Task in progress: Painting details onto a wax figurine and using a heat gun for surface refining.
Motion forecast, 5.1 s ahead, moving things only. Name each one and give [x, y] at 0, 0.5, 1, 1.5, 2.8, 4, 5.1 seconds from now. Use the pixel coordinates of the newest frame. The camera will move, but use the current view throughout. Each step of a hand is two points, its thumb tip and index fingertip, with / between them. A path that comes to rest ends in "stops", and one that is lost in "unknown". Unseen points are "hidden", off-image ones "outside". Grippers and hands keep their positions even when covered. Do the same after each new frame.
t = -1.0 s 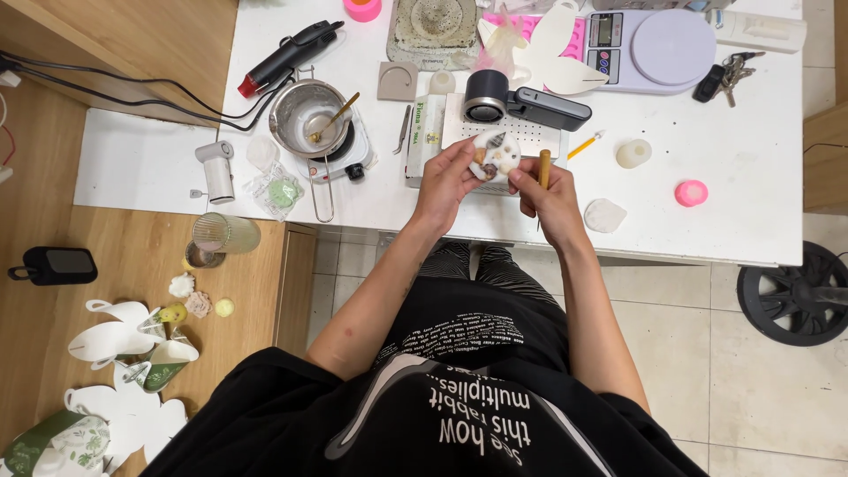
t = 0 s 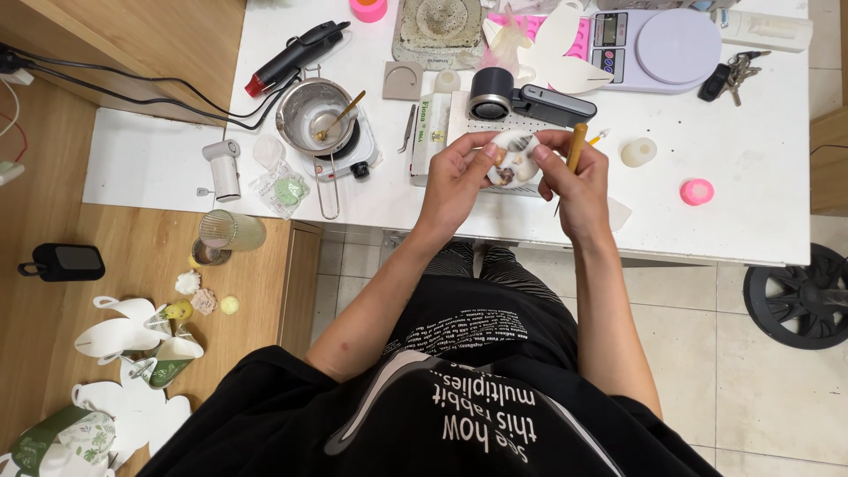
white wax disc with seashells: [513, 158] [422, 119] [339, 116] [327, 109] [332, 106] [333, 107] [304, 101]
wooden-handled needle tool: [572, 159] [574, 136] [387, 109] [351, 123] [352, 124] [348, 125] [370, 118]
left hand: [491, 146]/[502, 136] [397, 123]/[404, 110] [304, 118]/[337, 101] [309, 122]/[312, 100] [313, 120]/[317, 99] [314, 120]/[319, 99] [283, 104]/[304, 93]
right hand: [540, 148]/[538, 142] [560, 112]/[538, 124] [366, 109]/[362, 106] [336, 126]/[331, 113] [339, 125]/[332, 114] [333, 124]/[327, 116] [353, 114]/[349, 107]

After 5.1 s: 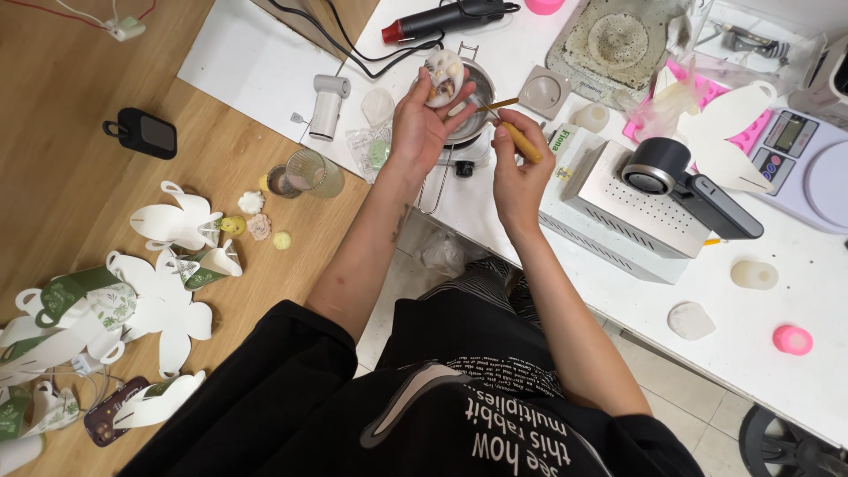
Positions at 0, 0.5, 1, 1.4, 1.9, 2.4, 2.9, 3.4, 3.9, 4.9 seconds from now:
white wax disc with seashells: [444, 77] [456, 74] [459, 69] [602, 171] [676, 243] [680, 265] [694, 272] [692, 274] [675, 253] [583, 206]
wooden-handled needle tool: [517, 138] [489, 146] [543, 189] [797, 246] [720, 365] [695, 326] [685, 318] [675, 316] [742, 305] [654, 268]
left hand: [423, 71]/[447, 67] [435, 67]/[458, 63] [435, 64]/[459, 61] [577, 141]/[600, 151] [667, 218]/[678, 226] [672, 241]/[659, 260] [689, 261]/[669, 272] [688, 264]/[669, 267] [660, 244]/[678, 242] [582, 203]/[583, 183]
right hand: [502, 127]/[499, 115] [478, 135]/[478, 115] [525, 172]/[527, 156] [770, 228]/[737, 217] [718, 315]/[727, 309] [685, 319]/[684, 288] [679, 305]/[682, 280] [676, 300]/[681, 279] [717, 276]/[709, 267] [656, 270]/[677, 266]

